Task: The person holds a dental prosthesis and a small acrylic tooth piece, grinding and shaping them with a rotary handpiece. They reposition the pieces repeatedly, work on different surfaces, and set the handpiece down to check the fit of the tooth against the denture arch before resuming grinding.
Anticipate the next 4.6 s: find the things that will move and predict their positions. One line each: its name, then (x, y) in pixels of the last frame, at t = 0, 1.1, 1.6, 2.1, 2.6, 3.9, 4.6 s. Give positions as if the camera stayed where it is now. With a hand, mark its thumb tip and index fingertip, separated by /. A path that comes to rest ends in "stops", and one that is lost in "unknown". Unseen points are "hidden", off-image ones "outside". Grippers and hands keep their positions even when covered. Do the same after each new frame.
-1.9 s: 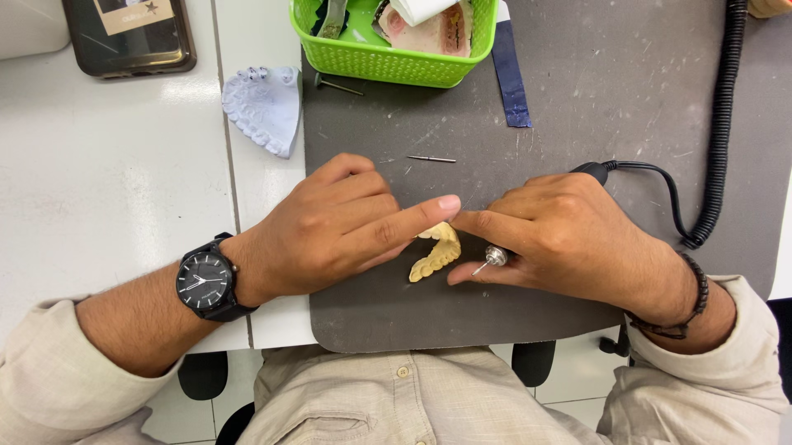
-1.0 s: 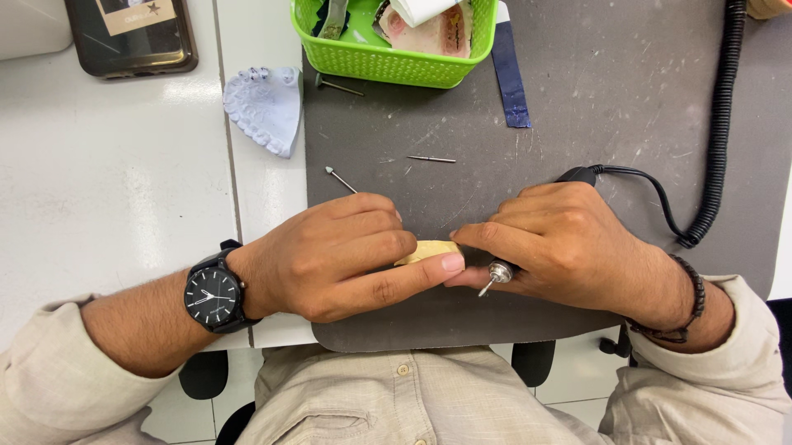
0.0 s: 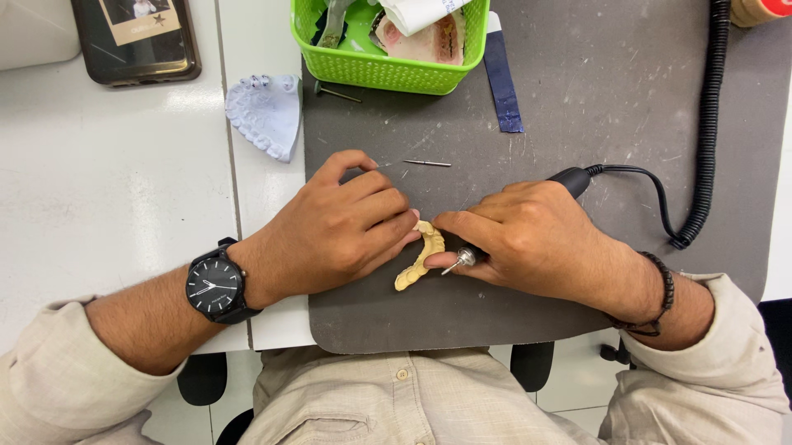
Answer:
yellow dental arch model: (431, 246) (408, 239) stops
small acrylic tooth piece: hidden (409, 245) (410, 242) (408, 255) (426, 282) (431, 293) (430, 297)
black corded rotary handpiece: (469, 256) (491, 287) (483, 296) (481, 296) (471, 258) (469, 278) (463, 273)
left hand: (416, 239)/(411, 219) (398, 253)/(401, 229) (399, 265)/(413, 236) (405, 275)/(411, 252) (415, 302)/(425, 269) (417, 302)/(429, 283) (413, 305)/(432, 286)
right hand: (431, 271)/(447, 228) (433, 250)/(426, 234) (422, 255)/(417, 244) (437, 265)/(411, 245) (400, 314)/(476, 253) (406, 320)/(485, 276) (402, 320)/(482, 275)

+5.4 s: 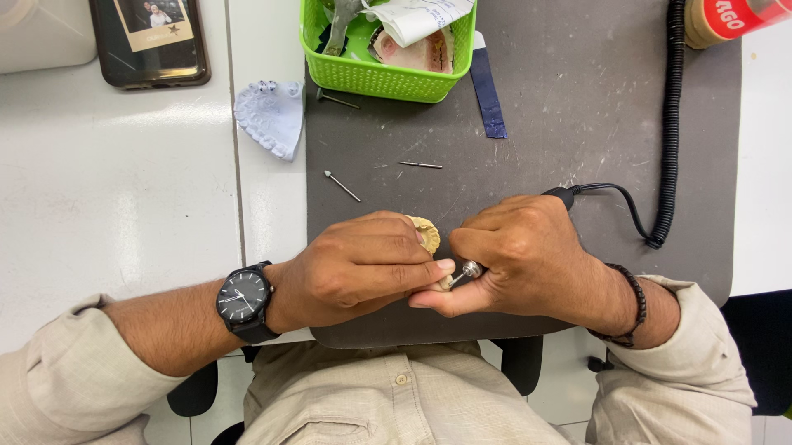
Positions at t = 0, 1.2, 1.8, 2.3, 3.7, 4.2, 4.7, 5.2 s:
small acrylic tooth piece: (444, 282) (441, 269) (433, 231) (431, 232) (440, 262) stops
black corded rotary handpiece: (473, 268) (475, 263) (488, 255) (479, 214) (468, 244) stops
left hand: (431, 291)/(449, 269) (427, 284)/(440, 256) (418, 249)/(433, 215) (423, 248)/(433, 218) (430, 273)/(444, 250) (430, 276)/(445, 252) stops
right hand: (416, 306)/(482, 271) (425, 299)/(490, 261) (437, 244)/(445, 232) (450, 245)/(463, 212) (419, 285)/(480, 242) (420, 289)/(485, 248) stops

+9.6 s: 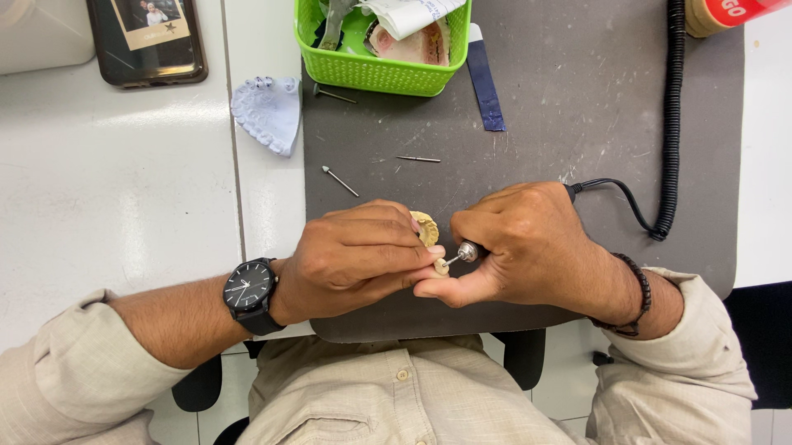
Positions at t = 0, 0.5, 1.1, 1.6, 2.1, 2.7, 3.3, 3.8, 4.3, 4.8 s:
right hand: (422, 290)/(483, 252) (421, 293)/(476, 253) (416, 290)/(472, 254) (415, 289)/(475, 256) (414, 286)/(471, 254) (420, 286)/(477, 246) (420, 294)/(486, 251) (421, 306)/(492, 260) stops

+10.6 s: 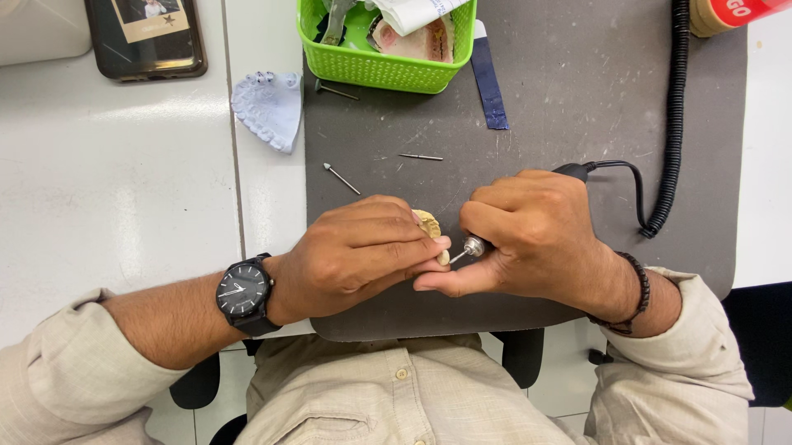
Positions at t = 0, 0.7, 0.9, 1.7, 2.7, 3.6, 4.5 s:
left hand: (433, 277)/(446, 244) (432, 281)/(449, 258) (433, 280)/(450, 257) (434, 278)/(440, 251) (436, 281)/(437, 258) (436, 285)/(442, 260) (433, 283)/(451, 258)
right hand: (419, 286)/(496, 240) (420, 292)/(503, 247) (421, 293)/(501, 248) (419, 283)/(504, 252) (418, 292)/(487, 255) (423, 292)/(498, 253) (421, 288)/(496, 250)

